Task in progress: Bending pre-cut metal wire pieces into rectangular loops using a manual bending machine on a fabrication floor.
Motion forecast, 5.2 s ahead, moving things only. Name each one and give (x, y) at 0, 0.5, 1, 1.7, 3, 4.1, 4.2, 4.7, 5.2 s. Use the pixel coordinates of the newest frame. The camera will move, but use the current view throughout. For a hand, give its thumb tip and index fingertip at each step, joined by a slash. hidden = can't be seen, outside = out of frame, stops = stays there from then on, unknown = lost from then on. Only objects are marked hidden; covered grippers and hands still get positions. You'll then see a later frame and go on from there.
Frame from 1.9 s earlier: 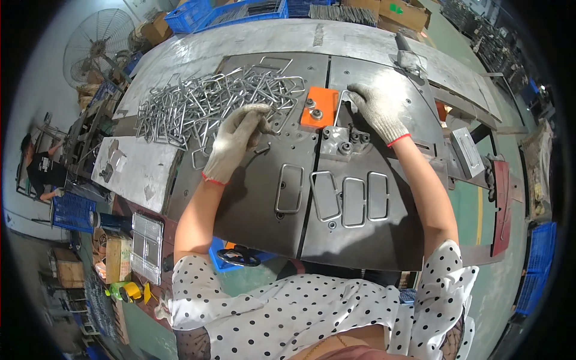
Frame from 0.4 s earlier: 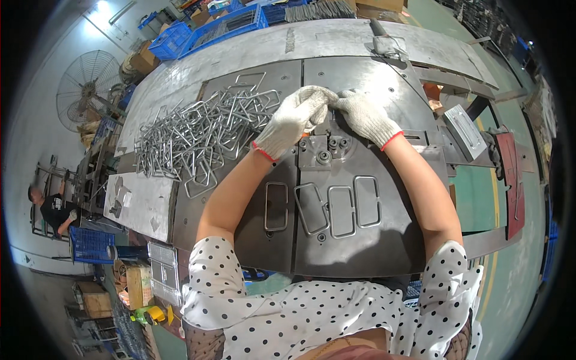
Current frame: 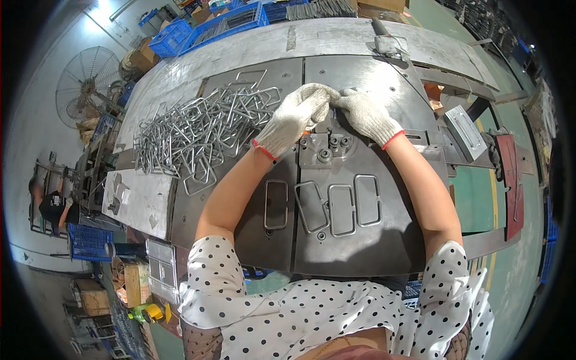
bent metal wire loop: hidden hidden hidden (334, 121) (332, 119) (323, 104) (323, 104) (324, 107) (294, 215)
bent metal wire loop: hidden hidden hidden hidden (265, 104) (248, 158) stops
left hand: (324, 94)/(335, 99) (324, 92)/(337, 98) (325, 94)/(337, 99) (326, 95)/(337, 99) (267, 91)/(272, 86) (241, 146)/(242, 133) stops
right hand: (344, 108)/(333, 103) (346, 108)/(334, 103) (348, 108)/(335, 102) (349, 106)/(335, 100) (346, 107)/(334, 100) (305, 95)/(330, 96) (305, 93)/(329, 97) (304, 96)/(330, 97) (268, 190)/(286, 177)

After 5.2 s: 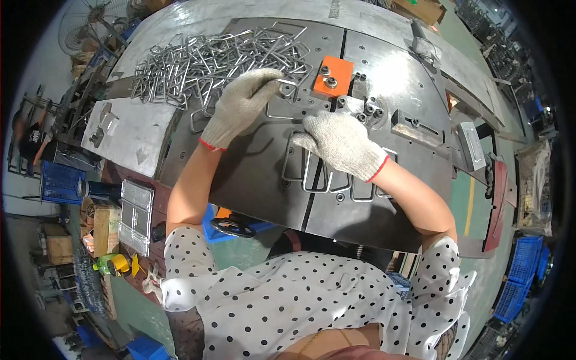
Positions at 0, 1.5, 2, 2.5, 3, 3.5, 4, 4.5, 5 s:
bent metal wire loop: (275, 99) (355, 84) hidden hidden hidden hidden hidden (360, 96) (361, 96)
bent metal wire loop: hidden (271, 97) (371, 71) (371, 75) (371, 76) (370, 77) (372, 78) hidden hidden
left hand: (278, 86)/(281, 76) (264, 63)/(273, 64) (373, 56)/(379, 70) (371, 64)/(376, 74) stops
right hand: (294, 139)/(312, 131) (377, 87)/(366, 78) stops

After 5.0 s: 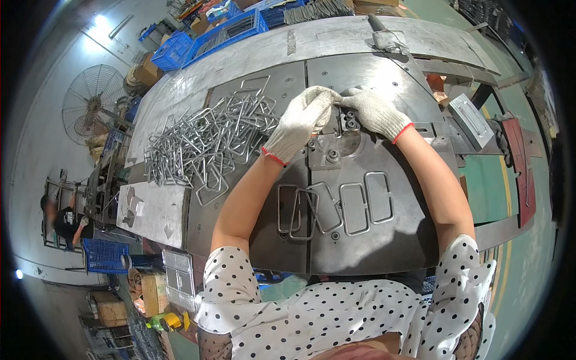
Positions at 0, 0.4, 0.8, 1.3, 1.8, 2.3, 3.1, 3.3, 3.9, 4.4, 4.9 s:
bent metal wire loop: (340, 122) (340, 122) (332, 119) (331, 119) (332, 118) (337, 105) (334, 212) (334, 221) stops
bent metal wire loop: hidden hidden hidden (269, 135) (231, 146) (234, 127) (271, 123) (283, 120) (317, 96) (329, 116) (328, 115)
bent metal wire loop: hidden hidden hidden hidden hidden hidden hidden (273, 158) (262, 168) stops
left hand: (326, 97)/(335, 101) (327, 95)/(337, 100) (240, 70)/(242, 60) (270, 148)/(269, 137) (232, 143)/(234, 129) (231, 142)/(229, 127) (250, 142)/(253, 128) (260, 141)/(265, 128) (247, 136)/(261, 129) (250, 137)/(263, 132) (248, 137)/(258, 135)
right hand: (351, 109)/(338, 103) (355, 107)/(337, 99) (352, 107)/(338, 100) (357, 108)/(341, 99) (355, 106)/(340, 99) (324, 94)/(332, 93) (307, 180)/(326, 169) (312, 143)/(325, 133) (327, 92)/(322, 85) (347, 129)/(337, 121) (349, 107)/(338, 99)

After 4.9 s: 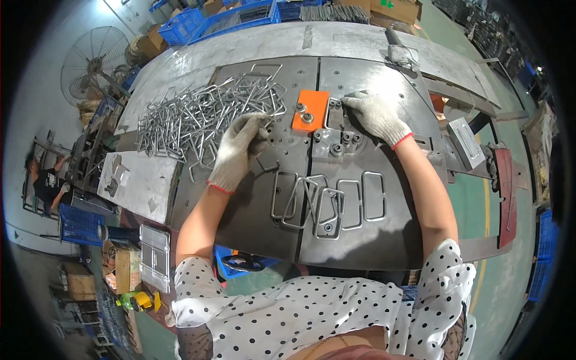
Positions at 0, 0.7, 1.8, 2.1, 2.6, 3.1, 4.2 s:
bent metal wire loop: (333, 112) (336, 114) hidden hidden hidden hidden (347, 121)
bent metal wire loop: (262, 151) (271, 135) (341, 107) (342, 107) hidden hidden hidden
left hand: (255, 119)/(265, 118) (258, 101)/(270, 103) (339, 93)/(349, 98) (339, 94)/(349, 99) (343, 98)/(352, 99) (346, 98)/(353, 99) (345, 92)/(353, 95)

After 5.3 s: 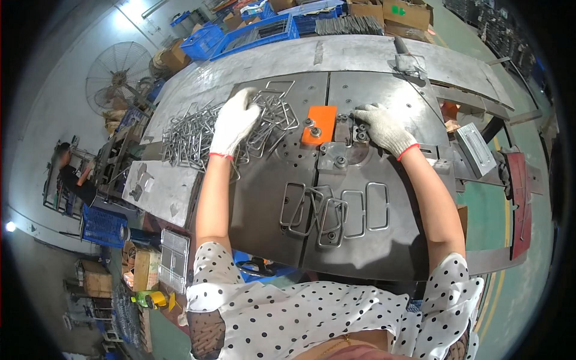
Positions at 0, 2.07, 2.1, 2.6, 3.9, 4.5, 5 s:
bent metal wire loop: (345, 129) (366, 218) stops
bent metal wire loop: (255, 106) (317, 138) (320, 139) (325, 124) (345, 124) stops
left hand: (255, 105)/(253, 91) (298, 140)/(305, 126) (300, 141)/(307, 128) (285, 126)/(292, 117) (295, 134)/(303, 126) (293, 132)/(302, 126) (290, 131)/(302, 127)
right hand: (366, 123)/(355, 113) (344, 171)/(356, 157) (343, 162)/(352, 146) (349, 109)/(338, 96) (346, 102)/(345, 95) (347, 107)/(346, 100) (357, 108)/(352, 98)

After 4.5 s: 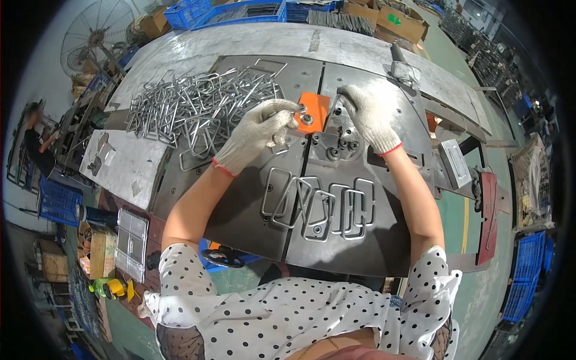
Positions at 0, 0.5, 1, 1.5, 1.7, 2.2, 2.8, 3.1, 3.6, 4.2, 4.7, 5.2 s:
bent metal wire loop: (335, 117) (336, 118) (333, 119) hidden hidden hidden hidden hidden hidden (341, 128) (343, 130) (337, 123)
bent metal wire loop: (277, 140) (277, 141) (300, 117) (337, 113) hidden hidden hidden hidden hidden hidden hidden hidden
left hand: (287, 116)/(296, 111) (285, 113)/(296, 112) (305, 87)/(313, 93) (343, 95)/(351, 101) (346, 101)/(354, 107) (345, 102)/(353, 108) (345, 103)/(352, 108) (345, 103)/(352, 108) (346, 103)/(353, 108) (346, 104)/(353, 108) (354, 102)/(357, 107) (253, 88)/(247, 84)
right hand: (342, 101)/(341, 92) (350, 103)/(346, 93) (356, 119)/(345, 110) (353, 120)/(343, 112) (354, 120)/(344, 112) (355, 121)/(344, 112) (354, 122)/(344, 112) (355, 122)/(345, 112) (355, 121)/(344, 111) (357, 121)/(345, 111) (361, 121)/(348, 107) (363, 121)/(350, 107)

